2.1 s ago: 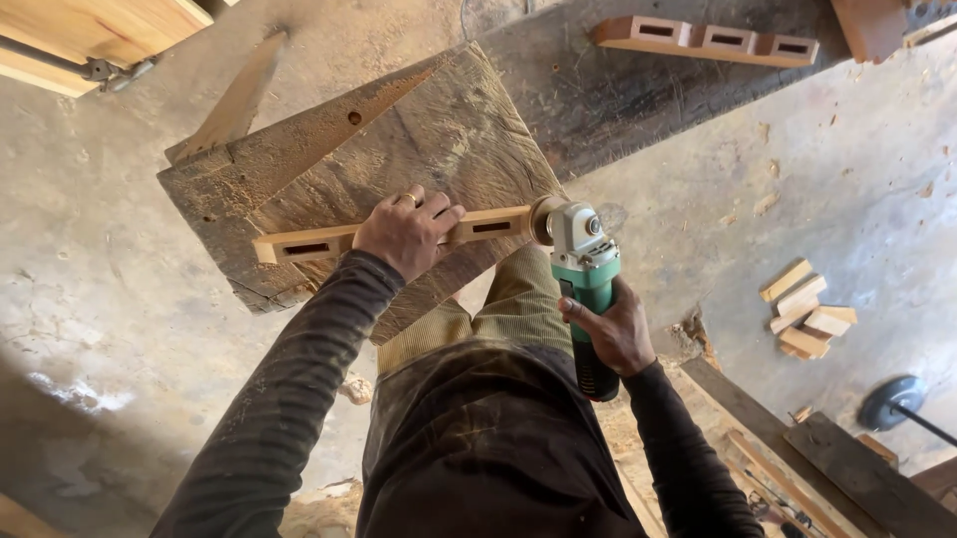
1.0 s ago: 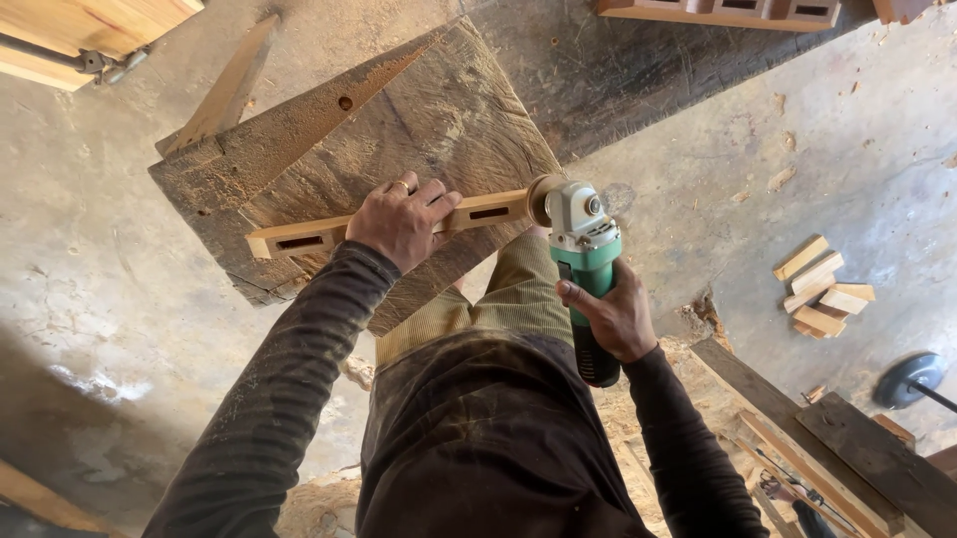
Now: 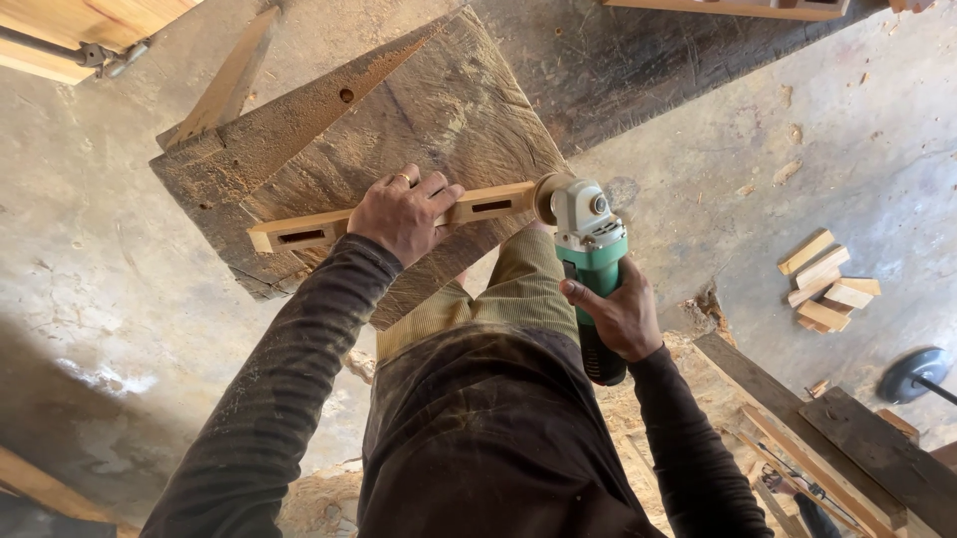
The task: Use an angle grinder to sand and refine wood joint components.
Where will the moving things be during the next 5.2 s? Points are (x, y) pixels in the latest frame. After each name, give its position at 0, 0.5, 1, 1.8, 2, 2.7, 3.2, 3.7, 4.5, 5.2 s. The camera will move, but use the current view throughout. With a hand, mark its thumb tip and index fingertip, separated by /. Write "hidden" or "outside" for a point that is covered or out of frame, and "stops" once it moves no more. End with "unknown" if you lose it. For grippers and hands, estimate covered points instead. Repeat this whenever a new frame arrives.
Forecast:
green angle grinder: (591, 263) (587, 265) (597, 263) (589, 259) (595, 260) (588, 251) (596, 256) (600, 259) (608, 283) (455, 317)
pale wooden rail with three slots: (396, 218) (397, 216) (398, 214) (399, 213) (399, 214) (400, 216) (400, 215) (398, 213) (482, 197) (479, 199)
left hand: (448, 225)/(456, 186) (448, 224)/(458, 184) (448, 225)/(457, 183) (449, 224)/(458, 183) (449, 224)/(458, 183) (449, 217)/(459, 184) (451, 221)/(460, 184) (445, 224)/(443, 182) (415, 269)/(387, 240) (409, 278)/(386, 258)
right hand: (563, 285)/(588, 261) (561, 288)/(580, 261) (561, 286)/(595, 261) (561, 283)/(580, 257) (560, 281)/(587, 255) (559, 276)/(577, 249) (563, 280)/(592, 252) (562, 285)/(599, 257) (571, 310)/(605, 273) (440, 361)/(457, 299)

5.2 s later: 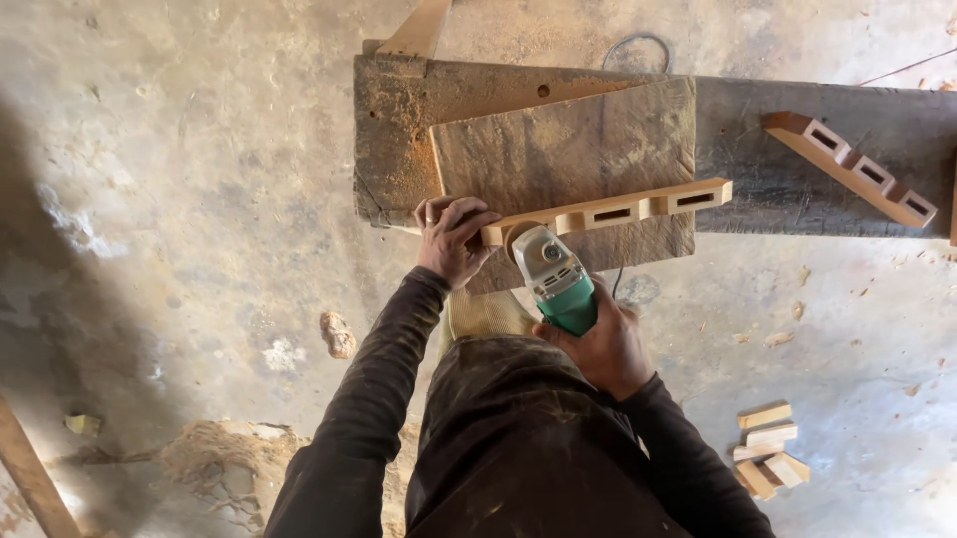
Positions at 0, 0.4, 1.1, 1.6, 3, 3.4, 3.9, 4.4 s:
green angle grinder: (565, 299) (571, 296) (556, 305) (599, 298) (718, 312) (777, 328) (794, 385) (898, 425)
pale wooden rail with three slots: (607, 214) (607, 221) (607, 220) (608, 213) (551, 218) (526, 215) (687, 174) (639, 206)
left hand: (497, 248)/(495, 220) (494, 250)/(498, 224) (495, 249)/(502, 222) (500, 246)/(498, 220) (511, 238)/(497, 230) (532, 224)/(514, 195) (687, 198)/(660, 170) (657, 203)/(624, 191)
right hand: (536, 330)/(570, 285) (532, 326)/(569, 291) (531, 330)/(565, 293) (567, 324)/(607, 290) (683, 332)/(716, 316) (748, 333)/(759, 326) (769, 391)/(767, 387) (874, 421)/(861, 419)

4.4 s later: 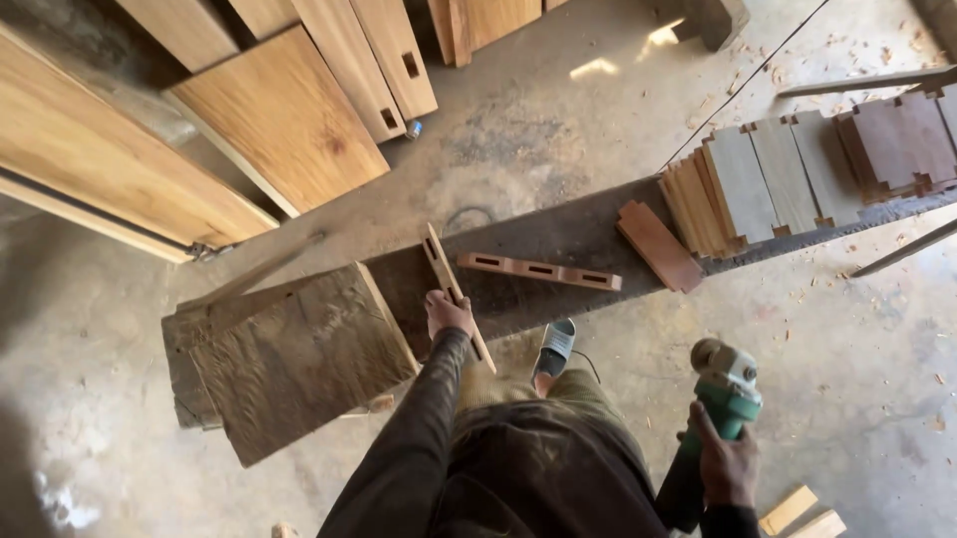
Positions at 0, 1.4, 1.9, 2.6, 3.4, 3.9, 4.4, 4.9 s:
green angle grinder: (724, 409) (636, 367) (452, 384) (437, 360) (423, 357) (427, 353) (419, 342) (417, 345)
pale wooden rail with three slots: (456, 297) (474, 259) stops
reddish wooden rail with three slots: (540, 271) (322, 370) (288, 345) (288, 339) stops
left hand: (469, 291)/(443, 291) (295, 412)/(265, 390) (264, 369)/(254, 348) (303, 354)/(299, 326) (294, 359)/(293, 325) stops
right hand: (695, 412)/(703, 416) (615, 385)/(625, 379) (433, 401)/(451, 391) (419, 369)/(438, 370) (408, 362)/(426, 364) (403, 361)/(432, 357) (405, 347)/(424, 354) (401, 349)/(421, 354)

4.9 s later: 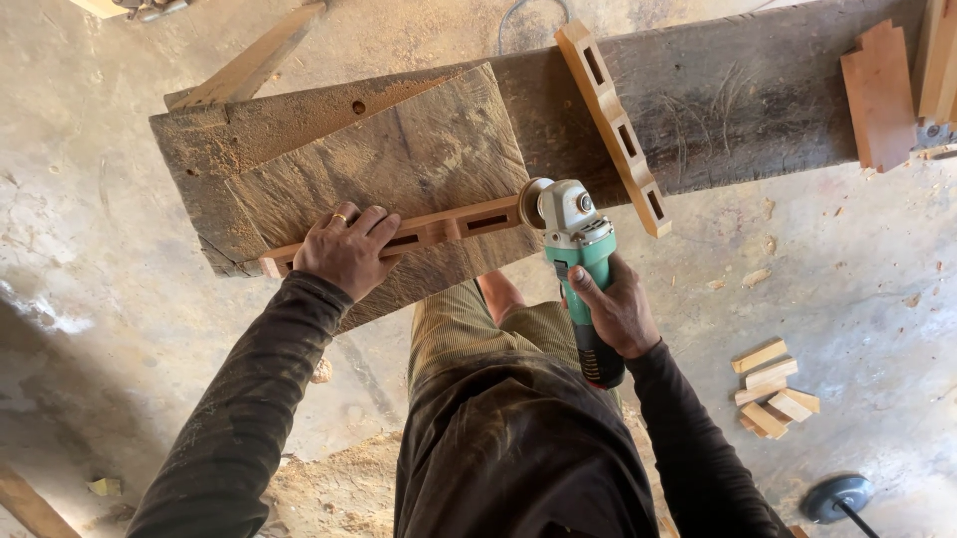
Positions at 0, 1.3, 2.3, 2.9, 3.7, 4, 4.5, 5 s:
green angle grinder: (580, 260) (583, 267) (587, 273) (583, 269) (597, 244) (609, 248) stops
reddish wooden rail with three slots: (399, 236) (396, 231) (399, 230) (398, 225) (373, 201) (355, 194) (345, 196) (359, 194)
left hand: (398, 259)/(393, 216) (388, 254)/(385, 213) (396, 249)/(390, 208) (395, 246)/(393, 204) (372, 213)/(359, 193) (356, 209)/(339, 185) (349, 212)/(336, 182) (362, 211)/(346, 182)
right hand: (573, 269)/(573, 267) (567, 278)/(573, 270) (581, 282)/(577, 276) (577, 279)/(577, 272) (574, 272)/(602, 250) stops

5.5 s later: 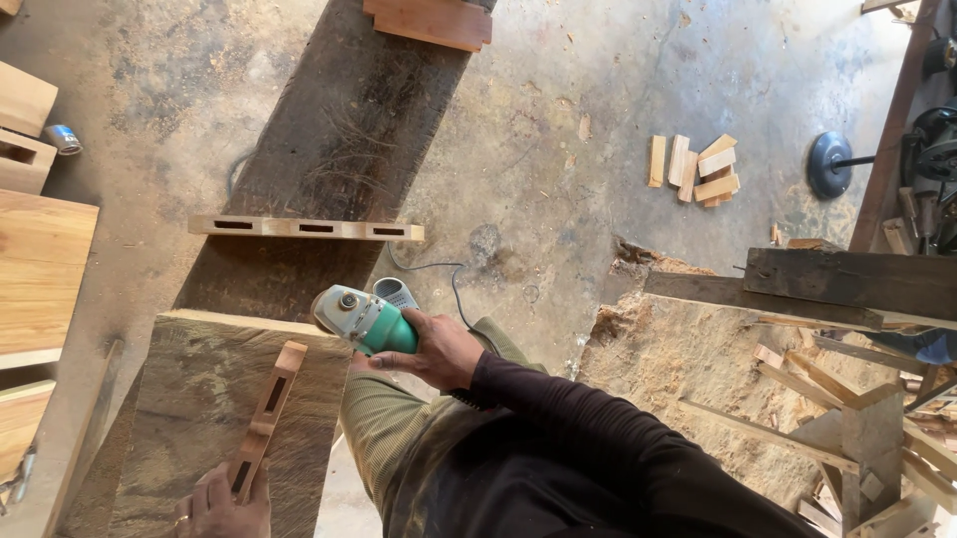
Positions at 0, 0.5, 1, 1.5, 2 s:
green angle grinder: (380, 327) (390, 326) (372, 339) (368, 342) (372, 333)
reddish wooden rail with three slots: (245, 468) (275, 453) (267, 453) stops
left hand: (266, 476)/(228, 473) (277, 462)/(244, 460) (281, 464)/(243, 450) stops
right hand: (371, 367)/(396, 327) (381, 363)/(393, 337) (362, 357)/(381, 340) (357, 361)/(379, 343) (361, 361)/(384, 330)

